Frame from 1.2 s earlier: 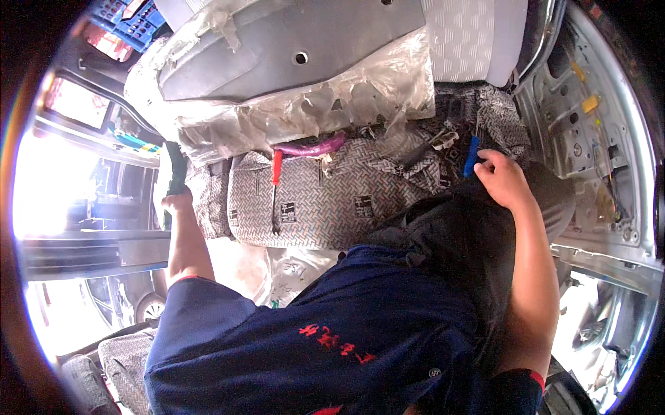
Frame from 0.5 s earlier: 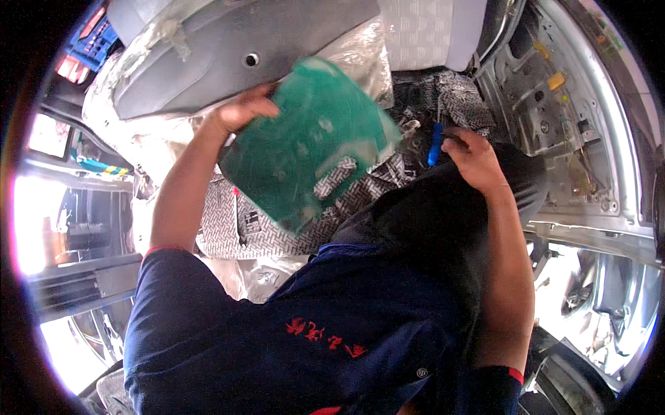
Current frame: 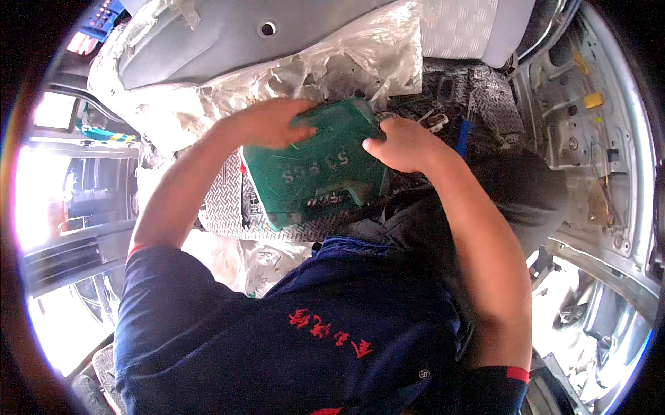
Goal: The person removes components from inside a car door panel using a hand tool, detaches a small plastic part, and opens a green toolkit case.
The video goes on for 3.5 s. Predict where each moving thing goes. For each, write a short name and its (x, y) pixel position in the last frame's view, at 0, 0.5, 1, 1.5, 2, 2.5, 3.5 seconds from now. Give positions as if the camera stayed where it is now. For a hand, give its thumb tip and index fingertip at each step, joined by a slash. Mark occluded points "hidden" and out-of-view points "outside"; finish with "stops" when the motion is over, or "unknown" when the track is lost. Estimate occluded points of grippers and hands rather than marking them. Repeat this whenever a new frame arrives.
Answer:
green toolkit case: (315, 166) (305, 164) (304, 159) (305, 156) (313, 157) (297, 140) (296, 132)
left hand: (307, 136)/(310, 114) (274, 215)/(273, 222) (283, 210)/(282, 222) (278, 210)/(280, 220) (301, 226)/(300, 189) (253, 78)/(246, 66) (355, 156)/(356, 141)
right hand: (364, 145)/(386, 143) (361, 189)/(384, 164) (374, 204)/(379, 161) (372, 201)/(379, 165) (373, 196)/(385, 169) (379, 180)/(386, 156) (384, 179)/(390, 157)

